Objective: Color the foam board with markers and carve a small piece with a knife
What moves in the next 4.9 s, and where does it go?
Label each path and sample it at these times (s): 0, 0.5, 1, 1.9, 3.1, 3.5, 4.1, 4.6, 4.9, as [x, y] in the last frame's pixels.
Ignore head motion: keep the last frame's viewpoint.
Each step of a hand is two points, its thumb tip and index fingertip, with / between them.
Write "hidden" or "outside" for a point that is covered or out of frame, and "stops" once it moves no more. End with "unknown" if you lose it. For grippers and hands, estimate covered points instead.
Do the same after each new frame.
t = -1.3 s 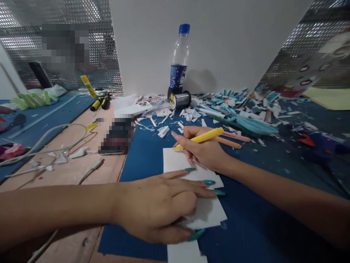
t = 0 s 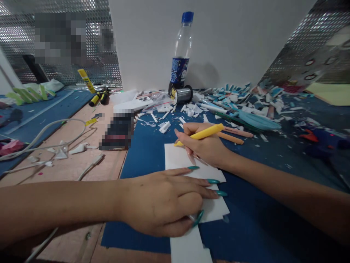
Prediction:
yellow marker: [200, 135] [199, 138] [200, 136] [197, 141] [203, 133] [204, 134] [199, 136] [196, 141] [196, 143]
right hand: [173, 132]/[190, 144] [171, 136]/[191, 146] [173, 132]/[191, 144] [168, 140]/[190, 150] [182, 137]/[199, 142] [181, 138]/[201, 143] [172, 133]/[190, 144] [168, 141]/[190, 150] [168, 143]/[189, 151]

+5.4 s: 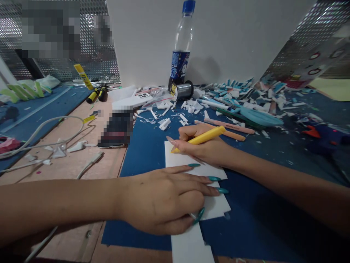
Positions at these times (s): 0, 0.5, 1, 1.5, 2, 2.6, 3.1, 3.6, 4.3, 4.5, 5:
yellow marker: [199, 140] [205, 137] [210, 133] [209, 130] [199, 137] [199, 136] [198, 137] [198, 137] [204, 134] stops
right hand: [170, 140]/[192, 148] [176, 139]/[198, 145] [183, 137]/[205, 143] [178, 129]/[199, 138] [171, 138]/[193, 144] [172, 137]/[194, 144] [171, 137]/[191, 145] [170, 140]/[191, 146] [176, 135]/[197, 143] stops

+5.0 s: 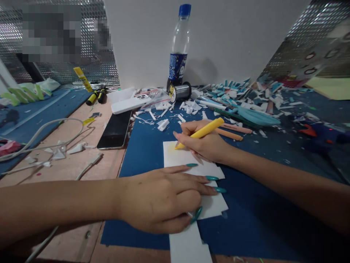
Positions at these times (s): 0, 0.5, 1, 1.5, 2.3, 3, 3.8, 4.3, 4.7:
yellow marker: [200, 134] [198, 134] [200, 131] [199, 133] [197, 136] [196, 137] [203, 134] [206, 124] [199, 133]
right hand: [174, 134]/[193, 141] [172, 134]/[195, 141] [176, 135]/[196, 141] [176, 134]/[196, 139] [172, 137]/[192, 144] [172, 140]/[192, 146] [178, 138]/[196, 144] [176, 120]/[192, 130] [173, 131]/[190, 140]

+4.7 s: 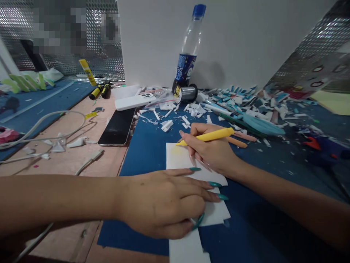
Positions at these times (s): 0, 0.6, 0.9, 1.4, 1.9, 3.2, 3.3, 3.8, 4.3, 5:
yellow marker: [205, 137] [204, 140] [202, 141] [201, 143] [201, 144] [206, 137] [206, 137] [209, 137] [205, 137] [209, 137]
right hand: [178, 133]/[195, 144] [176, 135]/[195, 146] [174, 137]/[193, 148] [173, 141]/[193, 150] [172, 144]/[192, 152] [181, 135]/[198, 144] [182, 135]/[198, 145] [182, 133]/[198, 144] [179, 133]/[196, 145] [184, 138]/[204, 145]

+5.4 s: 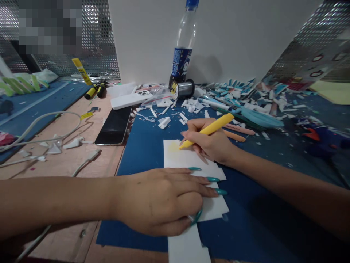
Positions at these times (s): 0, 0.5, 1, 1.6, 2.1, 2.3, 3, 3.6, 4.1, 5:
yellow marker: [207, 131] [199, 136] [198, 138] [200, 138] [204, 137] [206, 134] [207, 132] [261, 131] [246, 148] [255, 195]
left hand: [196, 224]/[193, 218] [195, 223]/[193, 218] [194, 224]/[193, 218] [195, 223]/[193, 218] [195, 224]/[193, 217] [193, 220]/[192, 216] [198, 227]/[199, 223] [175, 146]/[177, 148] [173, 151]/[179, 151] [188, 185]/[179, 181]
right hand: [179, 133]/[200, 141] [171, 138]/[190, 144] [170, 141]/[186, 145] [172, 139]/[193, 146] [177, 138]/[197, 145] [179, 138]/[201, 143] [179, 136]/[198, 141] [242, 106]/[235, 128] [231, 124]/[206, 148] [259, 164]/[235, 214]

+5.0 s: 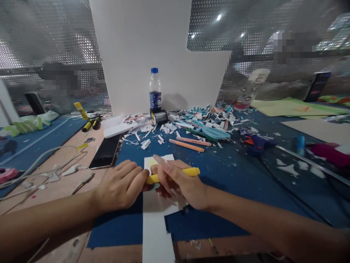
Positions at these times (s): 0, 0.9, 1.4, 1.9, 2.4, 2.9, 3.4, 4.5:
yellow marker: [174, 175] [170, 151] stops
dark gray marker: hidden hidden hidden hidden [154, 163] [156, 163] [186, 118] [170, 147]
left hand: [148, 180]/[147, 182] [151, 175]/[157, 171] [152, 175]/[158, 170] [152, 175]/[158, 171] [146, 165]/[147, 168] [147, 167]/[147, 170] [147, 184]/[147, 188] [158, 208]/[153, 210]
right hand: [164, 158]/[169, 189] [206, 130]/[199, 127] unknown

